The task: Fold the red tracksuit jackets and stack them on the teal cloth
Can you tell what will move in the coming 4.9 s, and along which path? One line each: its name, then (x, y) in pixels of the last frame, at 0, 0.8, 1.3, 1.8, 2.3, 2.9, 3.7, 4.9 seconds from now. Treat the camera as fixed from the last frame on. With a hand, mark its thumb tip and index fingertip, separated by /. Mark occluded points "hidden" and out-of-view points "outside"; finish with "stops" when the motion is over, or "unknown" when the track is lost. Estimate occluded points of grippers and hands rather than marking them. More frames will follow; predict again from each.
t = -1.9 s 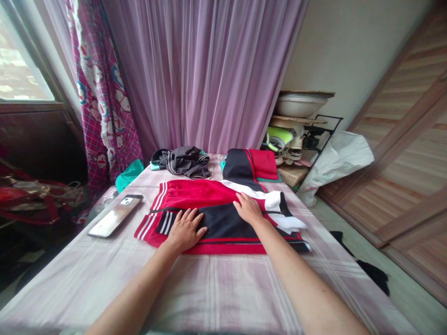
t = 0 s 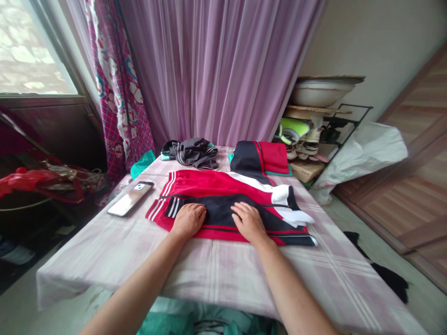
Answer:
left hand: (206, 211)/(208, 212) (210, 214)/(211, 209) (206, 213)/(206, 209) (206, 214)/(207, 209) (210, 201)/(208, 203) (213, 203)/(215, 200) (210, 198)/(212, 195) (179, 172)/(178, 171)
right hand: (237, 213)/(233, 206) (240, 214)/(235, 210) (229, 218)/(223, 213) (250, 211)/(244, 206) (233, 185)/(230, 185) (226, 171)/(227, 172) (254, 190)/(254, 185) (256, 188)/(254, 186)

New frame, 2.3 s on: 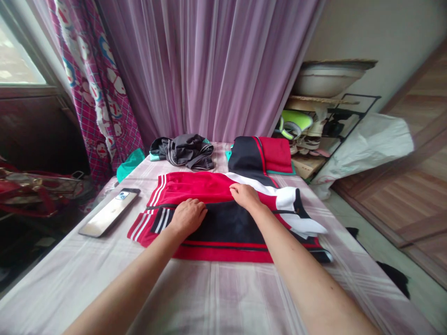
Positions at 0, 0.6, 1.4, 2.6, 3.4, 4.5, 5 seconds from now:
left hand: (206, 209)/(204, 212) (210, 211)/(212, 207) (206, 206)/(208, 201) (169, 175)/(169, 173) (169, 170)/(168, 176) (202, 193)/(200, 185) (204, 193)/(204, 194)
right hand: (232, 189)/(229, 189) (224, 171)/(224, 172) (255, 192)/(255, 186) (258, 191)/(255, 188) (258, 191)/(255, 188) (248, 190)/(245, 185) (257, 191)/(256, 187)

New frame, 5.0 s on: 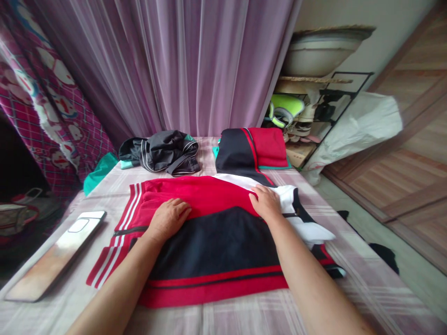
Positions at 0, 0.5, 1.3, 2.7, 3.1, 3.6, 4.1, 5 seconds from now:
left hand: (189, 207)/(191, 207) (181, 202)/(177, 195) (189, 207)/(188, 198) (190, 208)/(186, 195) (188, 207)/(185, 195) stops
right hand: (252, 194)/(250, 189) (251, 194)/(247, 189) (210, 186)/(207, 188) (225, 194)/(222, 185) (255, 190)/(252, 186) (247, 195)/(243, 192) (233, 199)/(228, 194) (254, 201)/(248, 201)

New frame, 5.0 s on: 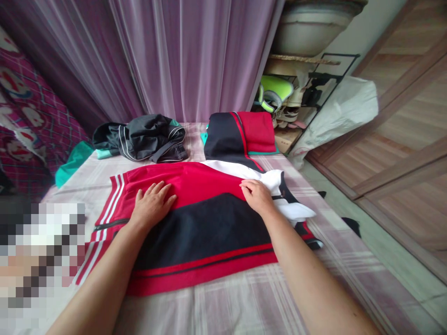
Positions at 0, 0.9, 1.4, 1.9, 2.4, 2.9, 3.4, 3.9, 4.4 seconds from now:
left hand: (174, 195)/(172, 185) (169, 235)/(171, 223) (157, 239)/(159, 223) (155, 245)/(160, 226) (169, 249)/(174, 232) (166, 251)/(173, 235) (167, 250)/(173, 235) (168, 248)/(173, 232) (167, 247)/(170, 229)
right hand: (243, 186)/(238, 187) (237, 214)/(234, 201) (207, 235)/(201, 217) (244, 218)/(242, 205) (215, 229)/(209, 214) (240, 217)/(238, 206) (211, 238)/(203, 225) (240, 216)/(234, 210) (240, 219)/(233, 211)

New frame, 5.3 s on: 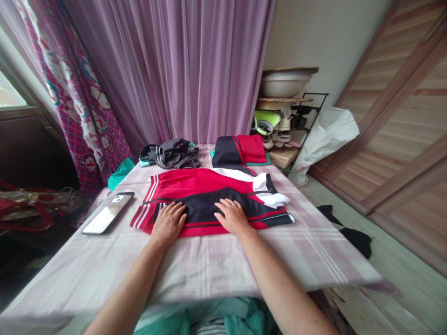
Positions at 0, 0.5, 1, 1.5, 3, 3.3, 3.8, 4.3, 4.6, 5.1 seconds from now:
left hand: (186, 215)/(186, 208) (186, 215)/(186, 208) (186, 215)/(187, 209) (186, 215)/(187, 210) (221, 215)/(218, 204) (190, 215)/(189, 205) (177, 213)/(175, 204) stops
right hand: (217, 213)/(214, 205) (242, 202)/(240, 196) (231, 208)/(226, 204) (240, 204)/(237, 201) (236, 200)/(235, 193) (236, 200)/(235, 193) (237, 200)/(235, 193) (238, 200)/(235, 194) (220, 203)/(217, 195) (241, 198)/(237, 196)

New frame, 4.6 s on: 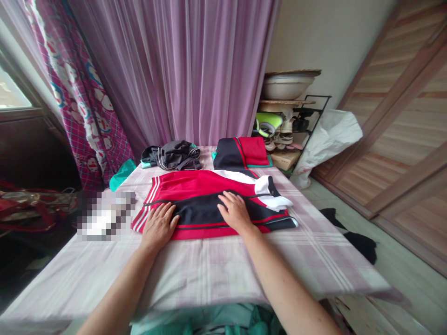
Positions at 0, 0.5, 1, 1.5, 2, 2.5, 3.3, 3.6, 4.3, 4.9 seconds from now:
right hand: (221, 206)/(219, 198) (243, 201)/(239, 199) (278, 192)/(277, 193) (274, 192)/(271, 193) (257, 196)/(253, 199) (250, 200)/(247, 200) (243, 204)/(240, 204) (245, 204)/(242, 206) stops

